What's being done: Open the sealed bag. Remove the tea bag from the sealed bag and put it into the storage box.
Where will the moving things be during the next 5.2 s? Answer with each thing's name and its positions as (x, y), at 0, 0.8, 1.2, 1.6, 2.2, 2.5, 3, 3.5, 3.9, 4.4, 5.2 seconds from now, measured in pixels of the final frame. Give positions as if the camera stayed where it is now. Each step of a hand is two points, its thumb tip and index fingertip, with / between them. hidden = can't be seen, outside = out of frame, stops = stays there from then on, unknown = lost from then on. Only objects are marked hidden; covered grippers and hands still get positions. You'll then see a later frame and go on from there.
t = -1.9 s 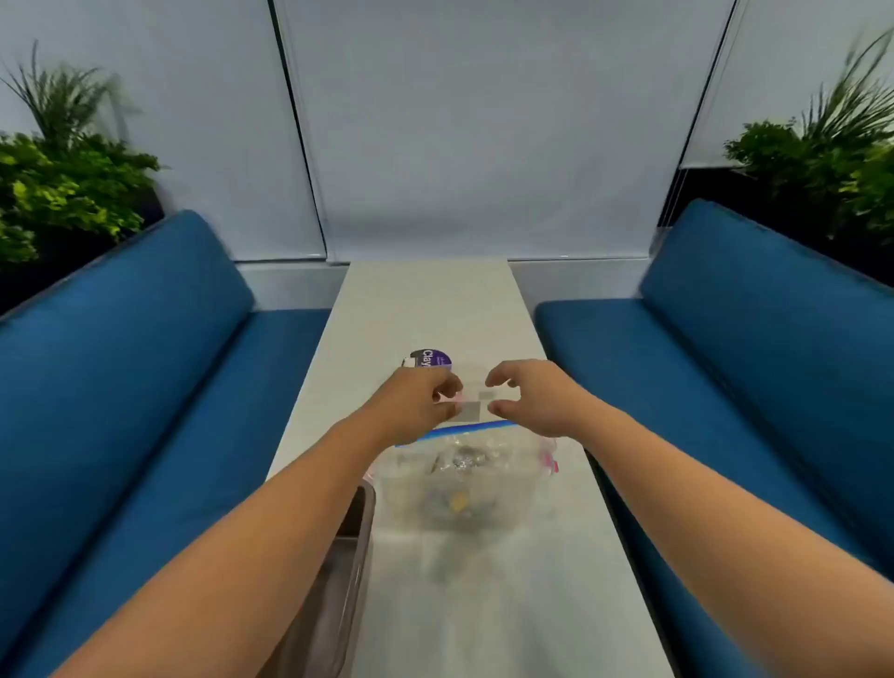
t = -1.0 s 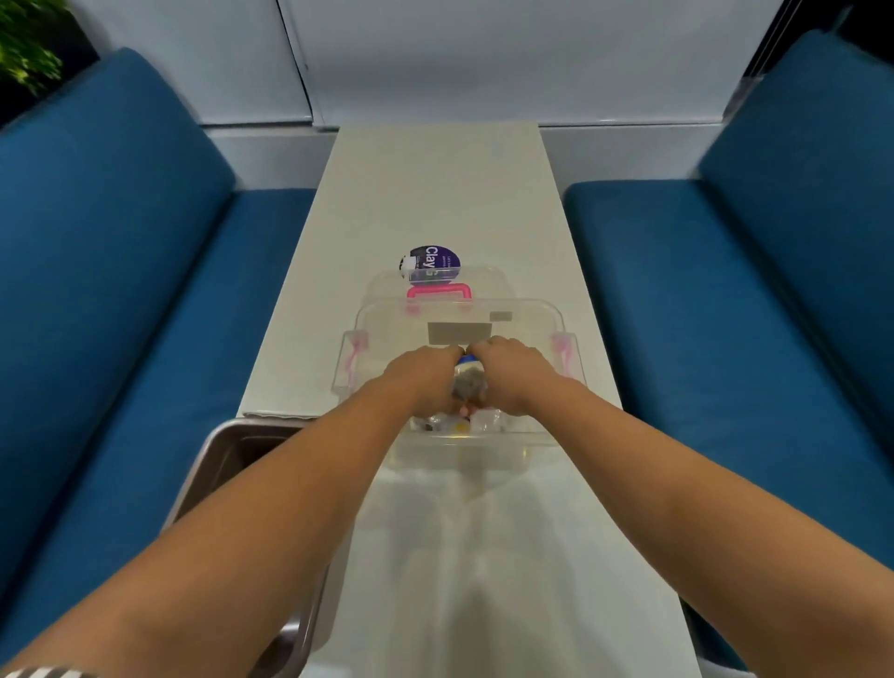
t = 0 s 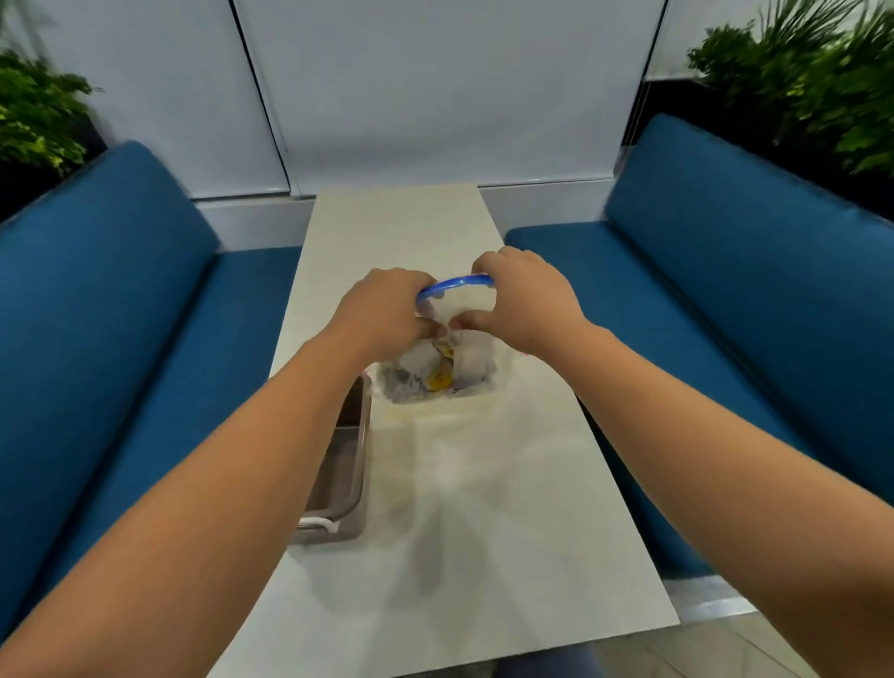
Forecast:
clear zip bag with blue seal: (444, 347) (496, 506) (502, 506) (504, 507) (499, 497) (491, 498) (496, 496) (496, 496) (481, 459) (461, 448) (484, 471)
left hand: (444, 323)/(438, 301) (485, 492)/(482, 453) (533, 455)/(520, 428) (565, 456)/(559, 455) (509, 452)/(509, 453) (439, 461)/(439, 458) (454, 440)/(448, 431) (496, 447)/(502, 455) (439, 426)/(449, 415) (446, 452)/(433, 409) (456, 441)/(461, 464)
right hand: (449, 315)/(473, 274) (507, 497)/(515, 455) (566, 469)/(556, 461) (567, 461)/(558, 463) (566, 451)/(557, 452) (569, 445)/(561, 443) (566, 442)/(560, 425) (503, 465)/(503, 498) (509, 440)/(500, 446) (499, 420)/(508, 418) (515, 449)/(521, 449)

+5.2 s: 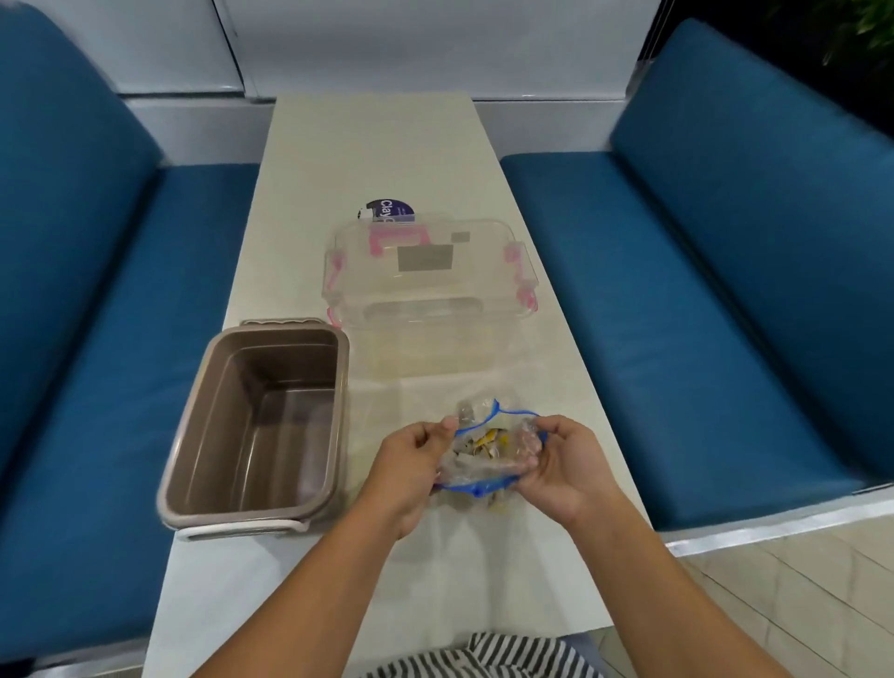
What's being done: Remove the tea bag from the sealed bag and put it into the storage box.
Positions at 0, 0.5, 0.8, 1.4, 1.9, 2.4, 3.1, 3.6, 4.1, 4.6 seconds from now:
clear zip bag with blue seal: (485, 452) (468, 460) (467, 459) (471, 460) (469, 459) (464, 462) (461, 467) (442, 458) (428, 450) (422, 447)
tea bag with yellow tag: hidden hidden hidden hidden hidden hidden hidden (443, 380) (309, 358) hidden
left hand: (452, 417)/(458, 443) (446, 414)/(449, 420) (437, 401)/(453, 425) (441, 417)/(443, 426) (444, 404)/(433, 406) (449, 420)/(443, 418) (440, 437)/(460, 417) (426, 368)/(435, 362) (290, 339)/(291, 340) (303, 367)/(312, 374)
right hand: (523, 429)/(529, 429) (502, 438)/(500, 440) (496, 430)/(492, 440) (494, 428)/(507, 439) (488, 419)/(487, 429) (476, 419)/(478, 430) (477, 424)/(478, 434) (469, 414)/(469, 427) (453, 409)/(456, 423) (446, 410)/(450, 424)

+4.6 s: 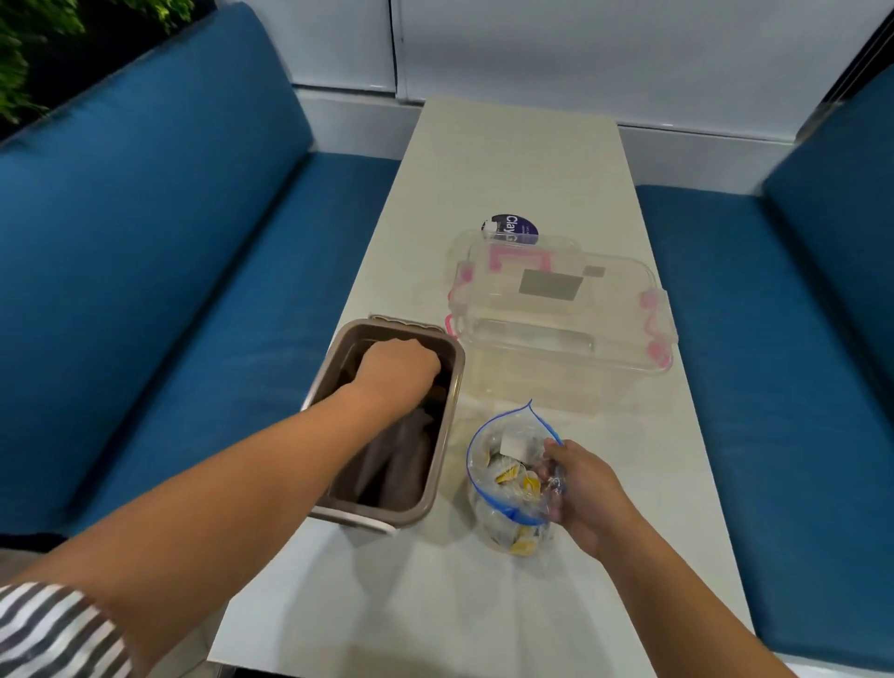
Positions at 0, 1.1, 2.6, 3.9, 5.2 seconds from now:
clear zip bag with blue seal: (513, 481) (513, 482) (536, 523) (525, 502) (522, 498)
tea bag with yellow tag: hidden hidden (547, 471) (433, 351) (422, 404)
left hand: (414, 369)/(419, 377) (428, 352)/(425, 351) (549, 450)/(554, 448) (429, 342)/(428, 338) (406, 409)/(399, 407)
right hand: (545, 449)/(548, 466) (546, 451)/(548, 467) (571, 489)/(575, 499) (556, 476)/(560, 483) (553, 468)/(554, 486)

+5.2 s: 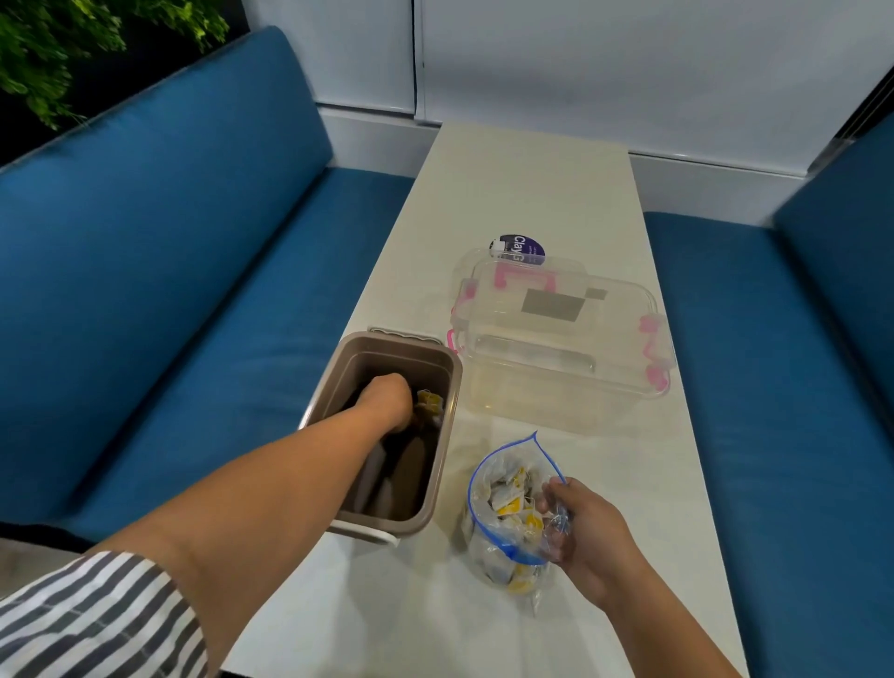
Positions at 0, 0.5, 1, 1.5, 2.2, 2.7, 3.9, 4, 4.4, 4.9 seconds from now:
clear zip bag with blue seal: (514, 516) (511, 517) (514, 526) (540, 539) (551, 547) (541, 530) (507, 501) stops
tea bag with yellow tag: hidden hidden hidden hidden (555, 551) (563, 476) (415, 412) (413, 413) (418, 418) (424, 424)
left hand: (405, 420)/(398, 418) (414, 406)/(403, 403) (536, 459)/(538, 455) (539, 536)/(556, 516) (553, 521)/(562, 517) (553, 463)/(553, 463) (403, 404)/(410, 410) (400, 407)/(408, 411) (413, 440)/(400, 426) (405, 417)/(395, 417)
right hand: (547, 488)/(547, 506) (544, 487)/(539, 493) (547, 509)/(552, 504) (569, 553)/(556, 550) (591, 552)/(579, 540) (588, 498)/(562, 503) (566, 470)/(566, 472) (554, 475)/(567, 484) (553, 500)/(550, 501) (553, 499)/(551, 500)

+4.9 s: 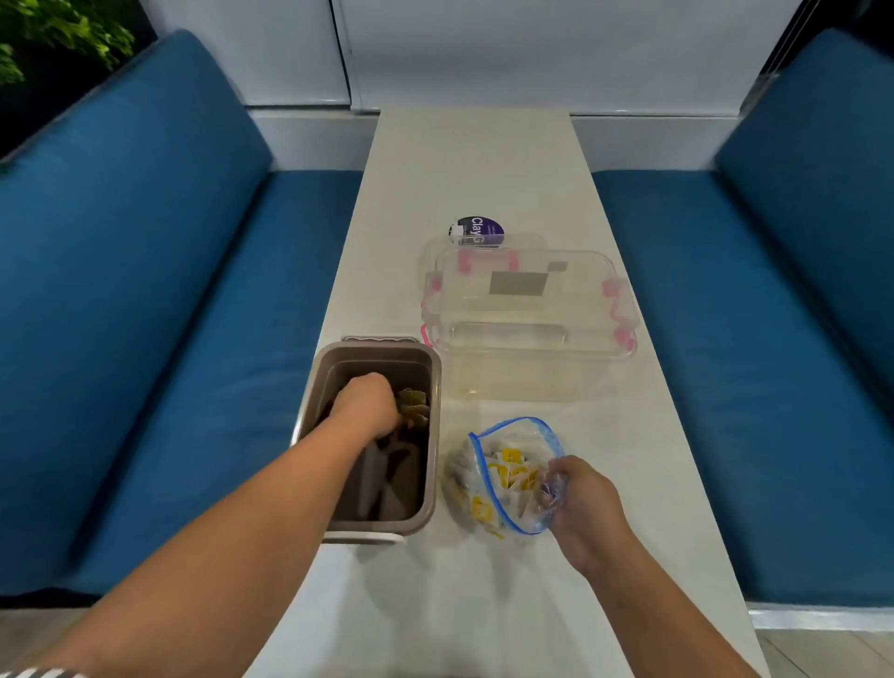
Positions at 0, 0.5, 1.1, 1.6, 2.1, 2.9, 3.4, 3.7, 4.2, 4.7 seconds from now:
clear zip bag with blue seal: (506, 478) (511, 483) (532, 491) (523, 489) (499, 477) (495, 476) (494, 473) (495, 474) (494, 479) (522, 500)
tea bag with yellow tag: hidden hidden hidden (533, 449) (456, 368) (397, 415) (401, 432) (409, 425) stops
left hand: (394, 417)/(384, 419) (532, 422)/(529, 420) (521, 477)/(516, 478) (524, 445)/(528, 438) (444, 368)/(444, 366) (389, 416)/(390, 422) (391, 442)/(376, 433) (390, 431)/(383, 426) (412, 386)/(414, 377) (528, 468)/(525, 462)
right hand: (545, 469)/(544, 471) (555, 455)/(548, 470) (558, 464)/(554, 476) (556, 451)/(544, 461) (546, 444)/(549, 459) (543, 440)/(543, 458) (539, 440)/(542, 457) (540, 442)/(543, 459) (544, 448)/(545, 467) (556, 465)/(546, 478)

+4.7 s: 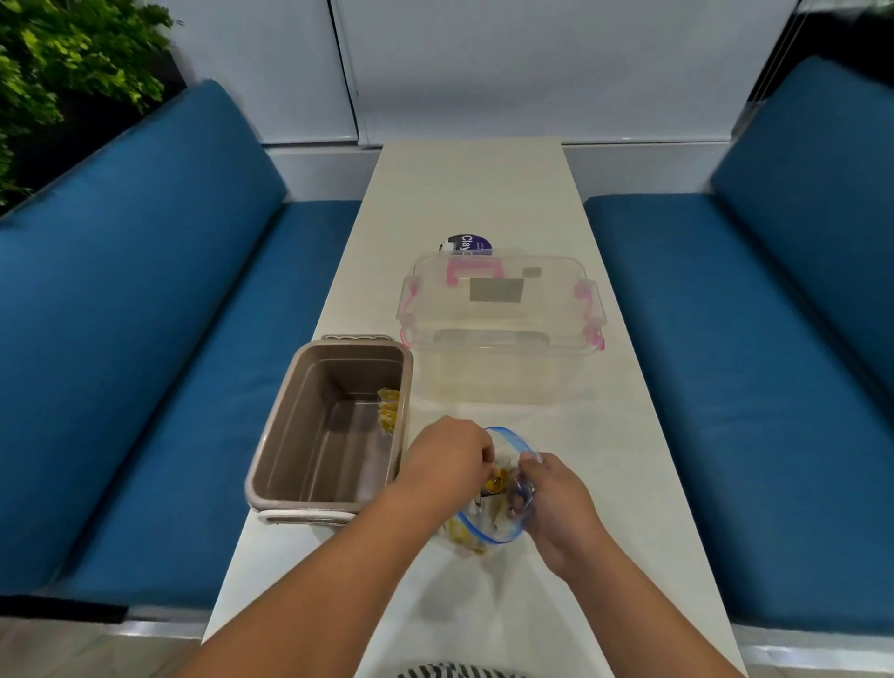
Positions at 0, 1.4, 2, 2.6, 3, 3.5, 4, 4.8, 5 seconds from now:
clear zip bag with blue seal: (489, 493) (468, 481) (465, 474) (467, 473) (467, 472) (465, 473) (472, 484) (490, 503) (483, 500)
tea bag with yellow tag: hidden (434, 358) (371, 429) (383, 433) (387, 438) (386, 430) (386, 433) stops
left hand: (493, 459)/(491, 455) (428, 354)/(427, 353) (368, 422)/(370, 421) (366, 416)/(370, 417) (377, 446)/(363, 436) (380, 436)/(366, 428) (468, 420)/(467, 410) (492, 470)/(495, 472) (499, 454)/(495, 454)
right hand: (523, 458)/(513, 471) (516, 444)/(510, 458) (512, 435)/(509, 449) (510, 435)/(510, 446) (509, 435)/(509, 447) (511, 436)/(510, 451) (520, 454)/(518, 470) (530, 468)/(514, 482) (526, 463)/(513, 474)

